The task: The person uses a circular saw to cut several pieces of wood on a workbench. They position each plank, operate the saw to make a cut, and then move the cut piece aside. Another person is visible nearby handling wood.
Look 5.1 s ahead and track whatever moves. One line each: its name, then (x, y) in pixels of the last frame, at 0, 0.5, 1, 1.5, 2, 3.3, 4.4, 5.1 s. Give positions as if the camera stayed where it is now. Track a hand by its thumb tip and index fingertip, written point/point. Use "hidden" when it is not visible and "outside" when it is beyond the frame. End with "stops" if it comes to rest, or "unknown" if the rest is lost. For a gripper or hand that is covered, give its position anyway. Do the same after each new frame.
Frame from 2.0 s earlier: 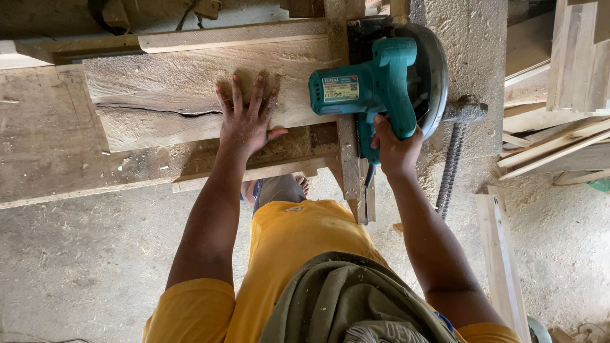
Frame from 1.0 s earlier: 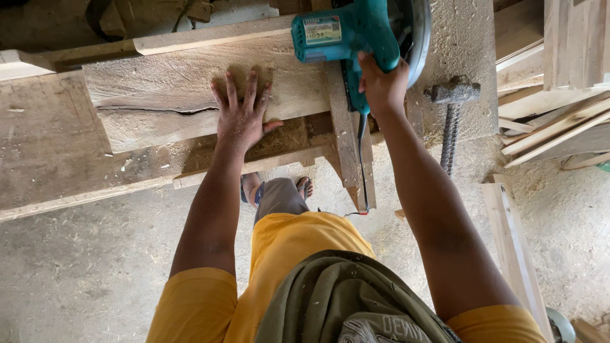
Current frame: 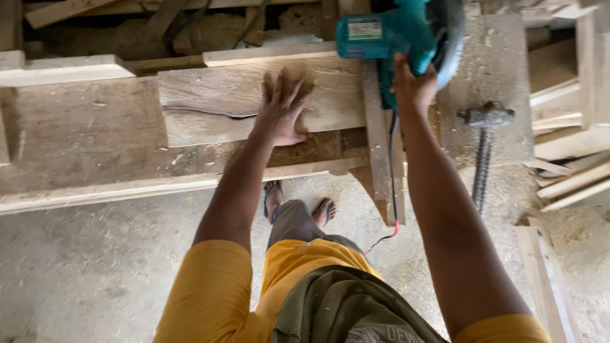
teal circular saw: (406, 36) (397, 59) (394, 72) stops
wooden plank with a wavy dark crack: (263, 101) (191, 120) (200, 127) (201, 131) (179, 152) (98, 122) outside outside
left hand: (313, 142)/(313, 85) (212, 159)/(201, 114) (108, 142)/(57, 143) (96, 144)/(70, 141) (75, 153)/(76, 164) outside outside outside
right hand: (398, 52)/(402, 59) (392, 67)/(404, 70) (305, 125)/(321, 112) (312, 123)/(310, 122) (289, 144)/(281, 148) (200, 117)/(201, 115) outside/(17, 125) (327, 135)/(327, 134)

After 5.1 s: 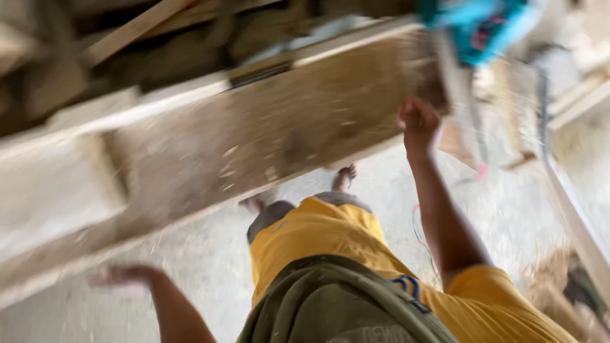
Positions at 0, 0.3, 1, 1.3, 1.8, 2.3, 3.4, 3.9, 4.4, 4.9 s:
teal circular saw: (475, 25) (461, 26) (483, 92) (483, 126) (467, 129) (401, 141) (384, 142) (532, 125) stops
pale wooden plank with a thin dark streak: hidden hidden hidden hidden hidden hidden outside outside outside (582, 170)
left hand: (97, 260)/(74, 275) (246, 250)/(235, 260) (295, 223)/(293, 230) (304, 216)/(300, 221) (331, 199)/(324, 200) (405, 131)/(389, 130) (401, 121)/(380, 122) outside outside (589, 139)/outside
right hand: (408, 102)/(404, 102) (481, 24)/(505, 11) (479, 126)/(488, 113) (482, 164)/(491, 154) (508, 182)/(500, 166) outside outside outside (608, 220)/outside outside

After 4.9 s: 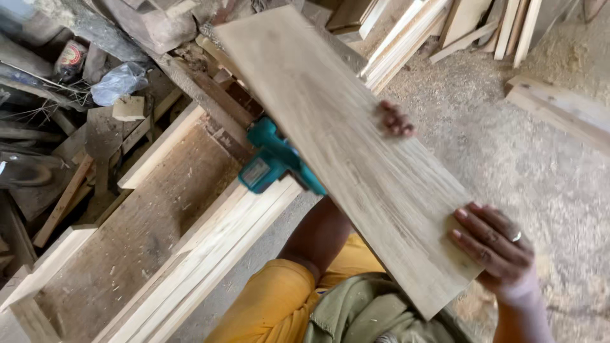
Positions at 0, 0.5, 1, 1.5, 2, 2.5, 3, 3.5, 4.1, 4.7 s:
teal circular saw: (273, 157) (273, 157) (273, 157) (273, 157) (294, 151) (295, 151) (286, 149) (286, 150) (282, 147) (267, 137)
pale wooden plank with a thin dark streak: (348, 157) (261, 198) (191, 238) (163, 219) (171, 205) (177, 200) (198, 176) (197, 179) stops
left hand: (359, 119)/(381, 116) (234, 242)/(247, 214) (174, 272)/(181, 256) (165, 225)/(175, 219) (181, 220)/(189, 215) (180, 223)/(188, 218) (215, 182)/(227, 179) (218, 184)/(231, 182) (224, 184)/(239, 188) (226, 181)/(243, 190)
right hand: (448, 240)/(449, 229) (425, 222)/(420, 210) (305, 201)/(296, 201) (289, 194)/(284, 190) (324, 159)/(327, 150) (320, 162)/(324, 160) (301, 169)/(312, 155) (305, 175)/(313, 155) (307, 172)/(315, 152) (289, 154)/(298, 134)

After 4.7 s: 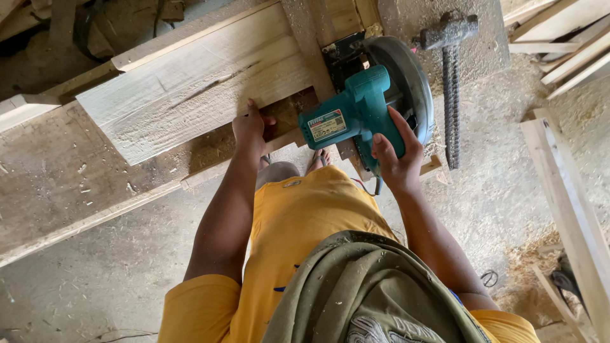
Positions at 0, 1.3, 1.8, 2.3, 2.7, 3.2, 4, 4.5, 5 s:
teal circular saw: (372, 109) (344, 26) outside (353, 43) (367, 82) (370, 118) (377, 126) stops
pale wooden plank with a thin dark streak: (210, 80) (210, 86) (209, 85) (203, 85) (203, 82) (209, 76) (233, 74) (224, 79) (163, 130)
left hand: (250, 97)/(264, 114) (257, 101)/(271, 115) (259, 98)/(272, 117) (254, 92)/(263, 99) (250, 85)/(263, 102) (240, 86)/(252, 98) (148, 86)/(121, 69) (149, 82)/(122, 63) (83, 161)/(51, 162)
right hand: (377, 135)/(390, 109) (354, 46)/(366, 21) (345, 3)/outside unknown

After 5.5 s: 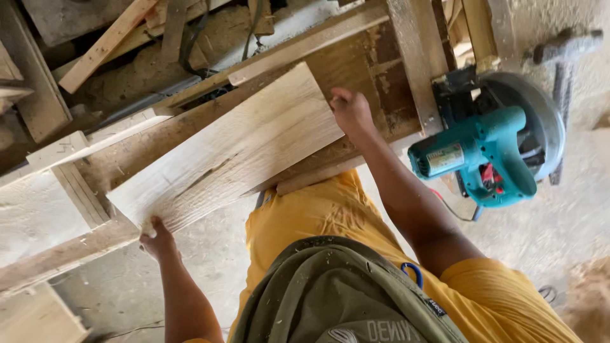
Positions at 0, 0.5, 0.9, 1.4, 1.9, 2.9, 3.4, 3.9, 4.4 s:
pale wooden plank with a thin dark streak: (234, 151) (224, 182) (272, 161) (167, 146) (43, 194) (30, 195) stops
left hand: (153, 211)/(144, 231) (140, 228)/(151, 223) (159, 214)/(146, 223) (64, 224)/(42, 248) outside (193, 230)/(195, 228) (367, 197)/(368, 190) (523, 210)/(526, 209) (576, 135)/(568, 126)
right hand: (332, 97)/(329, 89) (313, 148)/(303, 152) (369, 135)/(370, 141) (227, 136)/(238, 133) (41, 194)/(78, 165) (320, 241)/(323, 230) (410, 269)/(401, 269) (514, 231)/(501, 228) outside

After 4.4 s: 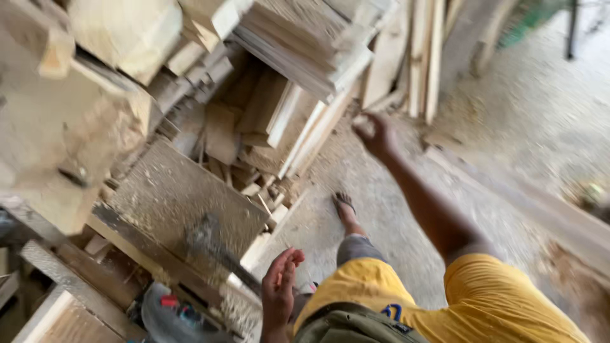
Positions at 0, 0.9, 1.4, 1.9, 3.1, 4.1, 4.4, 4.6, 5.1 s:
brownish wooden plank with a split end: (300, 21) (271, 59) (309, 123) (222, 280) outside (126, 321) (125, 319) stops
left hand: (291, 263)/(294, 248) (305, 132)/(300, 131) (302, 248)/(290, 240) outside outside outside outside outside outside
right hand: (351, 125)/(362, 109) (338, 116)/(343, 112) (340, 85)/(325, 86) (244, 314)/(225, 288) outside/(114, 335) (122, 338)/(144, 318) (129, 334)/(147, 313) (129, 336)/(149, 315) (119, 335)/(138, 312)

